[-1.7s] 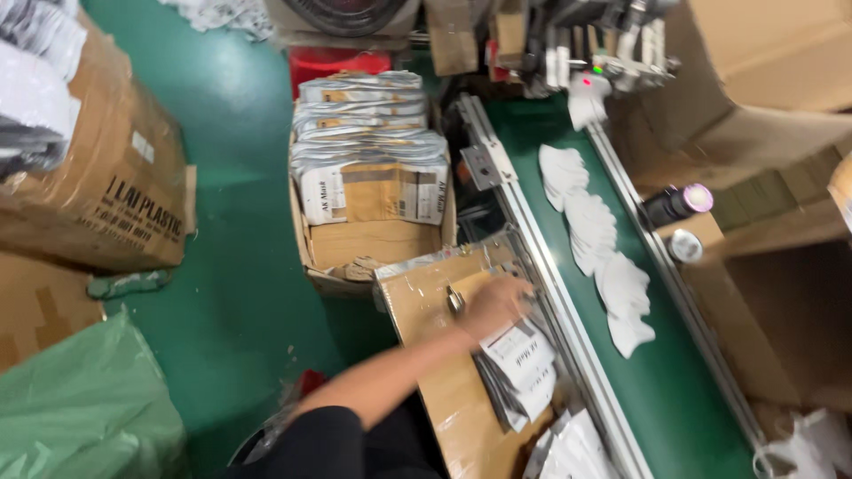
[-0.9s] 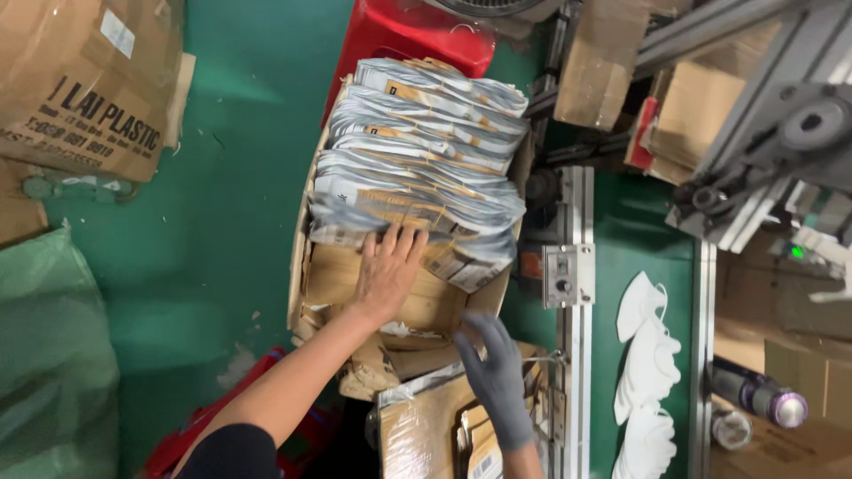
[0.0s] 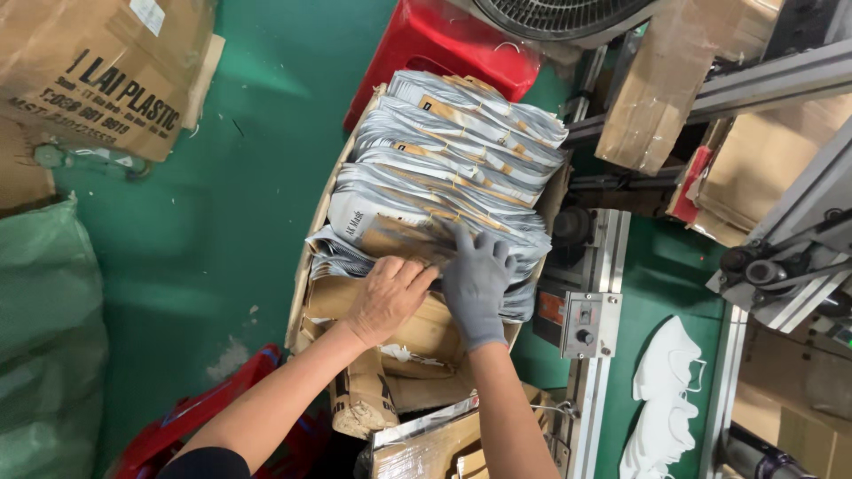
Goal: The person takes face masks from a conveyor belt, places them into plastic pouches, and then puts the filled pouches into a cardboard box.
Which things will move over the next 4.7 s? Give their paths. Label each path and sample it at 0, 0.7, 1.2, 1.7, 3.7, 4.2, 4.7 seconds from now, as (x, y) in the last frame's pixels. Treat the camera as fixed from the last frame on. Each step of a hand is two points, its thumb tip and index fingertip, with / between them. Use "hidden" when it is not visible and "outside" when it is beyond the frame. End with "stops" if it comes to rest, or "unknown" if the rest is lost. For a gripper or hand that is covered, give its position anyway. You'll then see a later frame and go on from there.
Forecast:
bundle of empty mask pouches: (413, 259) (414, 257) (419, 274) (427, 251) (451, 255) (525, 231) (525, 231)
left hand: (425, 288)/(437, 267) (427, 293)/(430, 260) (434, 305)/(433, 243) (437, 295)/(451, 222) (465, 281)/(478, 196) (542, 271)/(535, 240) outside
right hand: (455, 263)/(456, 225) (462, 251)/(464, 223) (479, 248)/(472, 237) (471, 253)/(476, 235) (514, 383)/(537, 360) outside outside

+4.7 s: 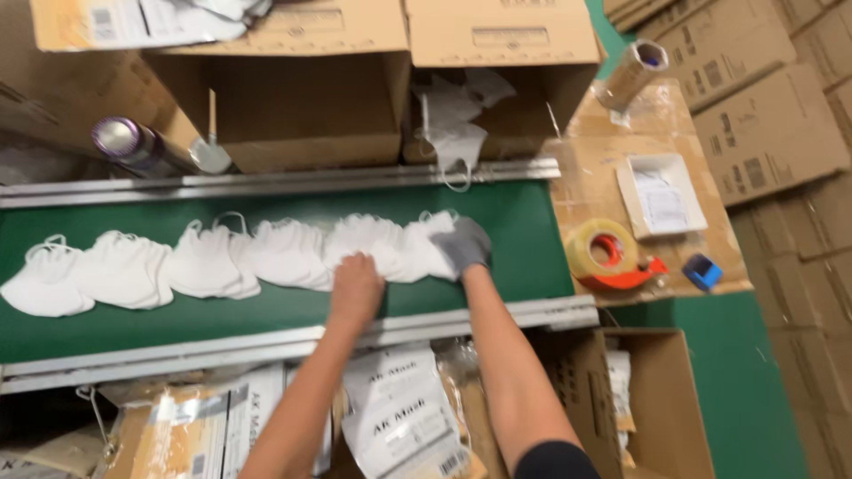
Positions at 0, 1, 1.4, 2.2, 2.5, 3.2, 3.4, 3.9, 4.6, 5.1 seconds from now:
stack of white masks: (429, 246) (413, 224) (361, 228) (299, 213) (303, 248) (286, 289) (339, 183) (327, 338) (257, 370) hidden
AK Mask plastic pouch: (193, 428) (193, 428) (193, 428) (193, 428) (193, 428) (193, 428) (193, 428) (222, 410) (184, 421) (219, 359)
left hand: (381, 279)/(369, 262) (348, 226)/(345, 222) (340, 244)/(332, 234) (332, 240)/(320, 229) (306, 282)/(282, 249) (302, 295)/(282, 258) (248, 366)/(246, 367) (286, 361)/(285, 354) (244, 381)/(239, 379) (245, 366)/(268, 348)
right hand: (438, 229)/(469, 227) (426, 221)/(432, 207) (384, 223)/(389, 214) (344, 225)/(346, 218) (316, 261)/(321, 215) (303, 283)/(301, 242) (304, 218)/(312, 191) (238, 336)/(228, 294) (281, 364)/(289, 330) (293, 359)/(286, 347)

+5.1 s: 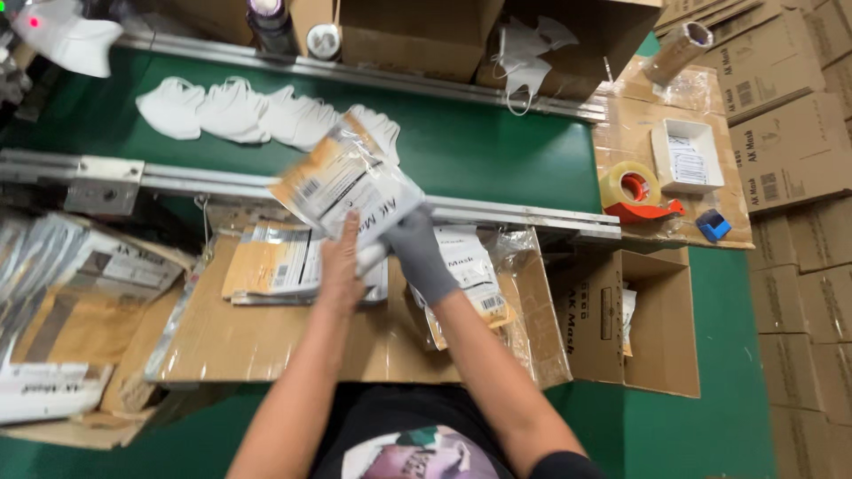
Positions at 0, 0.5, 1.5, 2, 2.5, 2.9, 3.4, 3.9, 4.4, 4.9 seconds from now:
bunch of filled mask pouches: (463, 283) (463, 283) (463, 283) (443, 309) (449, 307) (444, 311) (632, 351) (637, 330) (599, 354) (602, 350)
AK Mask plastic pouch: (349, 186) (363, 245) (432, 253) (414, 265) (428, 266) (458, 276) (636, 330) (630, 325) hidden hidden
left hand: (355, 208)/(364, 209) (364, 212)/(362, 206) (406, 225)/(380, 212) (418, 350)/(407, 279) (434, 344)/(426, 276) (387, 297)/(385, 269) (483, 300)/(485, 291) (618, 326)/(635, 327) (615, 333)/(623, 330) (591, 354)/(594, 351)
right hand: (383, 223)/(377, 214) (390, 235)/(390, 227) (468, 254)/(470, 239) (479, 296)/(470, 295) (475, 268)/(458, 278) (467, 297)/(469, 281) (645, 350)/(642, 349) (601, 363)/(620, 345) (609, 354)/(613, 351) (584, 372)/(587, 369)

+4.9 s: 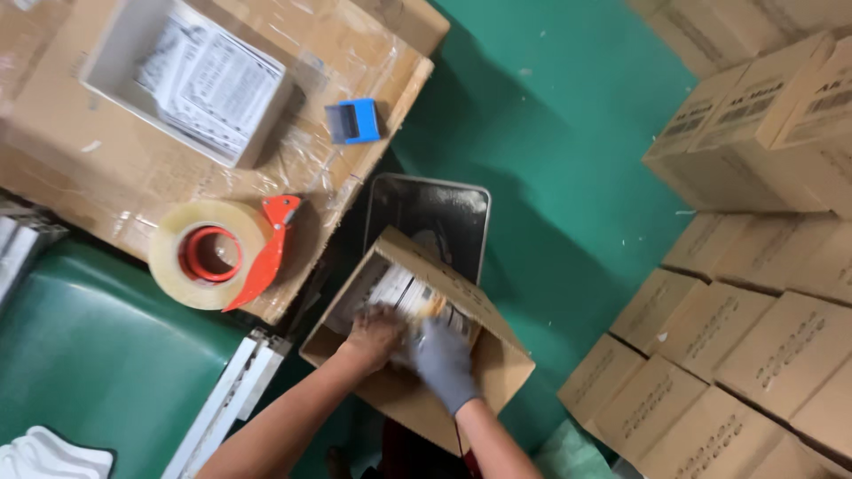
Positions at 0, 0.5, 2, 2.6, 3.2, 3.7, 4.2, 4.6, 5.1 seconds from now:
bunch of filled mask pouches: (410, 309) (407, 328) hidden hidden hidden hidden hidden hidden hidden
stack of white masks: (56, 458) (56, 458) outside outside outside outside outside outside outside
left hand: (399, 343)/(404, 321) (361, 421)/(359, 390) outside outside outside outside outside outside outside
right hand: (422, 337)/(424, 317) (398, 362)/(410, 363) outside outside outside outside outside outside outside

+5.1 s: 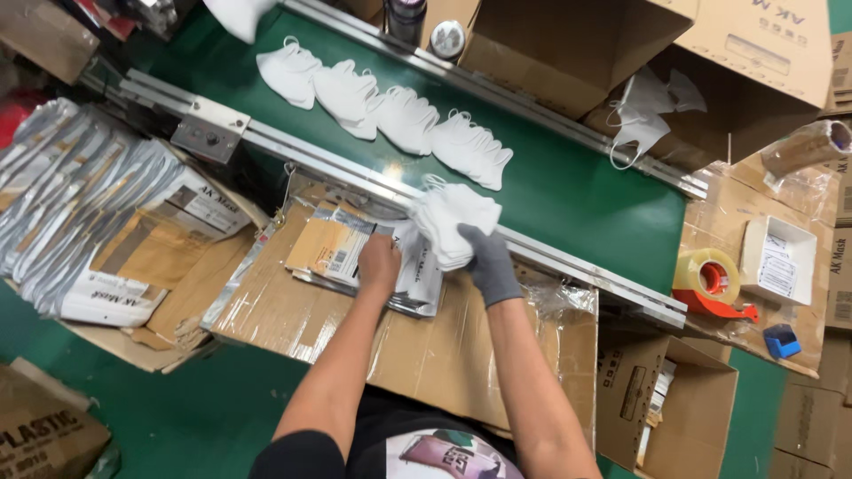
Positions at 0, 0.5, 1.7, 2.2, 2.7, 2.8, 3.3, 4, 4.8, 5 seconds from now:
stack of white masks: (454, 222) (438, 251) hidden hidden hidden hidden hidden hidden hidden hidden
AK Mask plastic pouch: (353, 253) (382, 248) (449, 260) (448, 295) (491, 301) stops
stack of white masks: (470, 149) (470, 149) (470, 149) (470, 149) (528, 149) (557, 144) (551, 147) (474, 79) (448, 143) (464, 142)
left hand: (395, 253)/(393, 251) (412, 253)/(413, 251) (466, 223)/(463, 218) (453, 236)/(439, 240) (495, 140)/(480, 131) (488, 135)/(473, 129) (445, 108)/(438, 98) (466, 116)/(451, 100) (449, 156)/(425, 100) (453, 164)/(444, 133)
right hand: (461, 231)/(456, 221) (448, 250)/(457, 240) (493, 253)/(500, 248) (504, 292)/(515, 298) (530, 146)/(545, 146) (552, 141)/(555, 139) (553, 150)/(554, 140) (504, 97)/(495, 89) (458, 161)/(471, 123) (471, 144)/(482, 114)

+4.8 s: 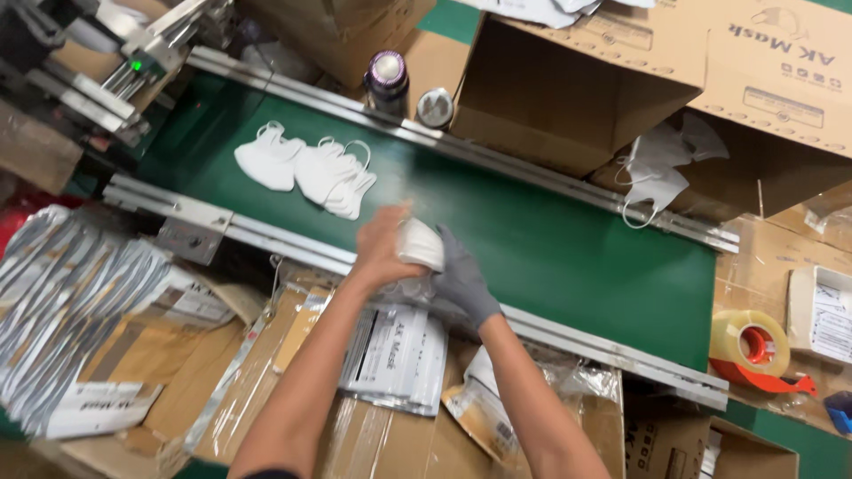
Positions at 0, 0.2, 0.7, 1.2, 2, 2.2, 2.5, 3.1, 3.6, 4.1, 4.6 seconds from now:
AK Mask plastic pouch: (486, 406) (486, 406) (486, 406) (486, 406) (486, 406) (486, 406) (486, 406) (512, 382) (631, 445) (499, 435) (499, 435)
stack of white masks: (419, 247) (434, 248) (432, 298) (410, 368) hidden hidden hidden hidden hidden hidden hidden
AK Mask plastic pouch: (346, 343) (346, 343) (339, 358) (344, 353) (446, 299) (446, 350) (411, 375) (396, 339) (487, 393) (502, 374) (502, 374)
stack of white masks: (334, 178) (334, 178) (334, 178) (334, 178) (334, 178) (334, 178) (334, 178) (334, 178) (334, 178) (334, 178) (505, 235)
stack of white masks: (269, 160) (269, 160) (269, 160) (269, 160) (269, 160) (269, 160) (269, 160) (269, 160) (269, 160) (269, 160) (410, 208)
left hand: (422, 259)/(391, 206) (428, 268)/(416, 234) (386, 346)/(381, 343) (375, 352)/(373, 354) (439, 375)/(458, 369) (427, 408)/(416, 389) (402, 371)/(404, 361) (377, 316)/(378, 314) (483, 454)/(490, 418) (451, 373)/(457, 354) (445, 214)/(429, 209)
right hand: (433, 263)/(443, 222) (442, 250)/(451, 215) (452, 299)/(458, 276) (434, 364)/(431, 345) (447, 362)/(455, 344) (455, 396)/(455, 366) (447, 401)/(461, 389) (445, 450)/(436, 444) outside/(663, 459) (552, 370)/(574, 368) (503, 232)/(509, 225)

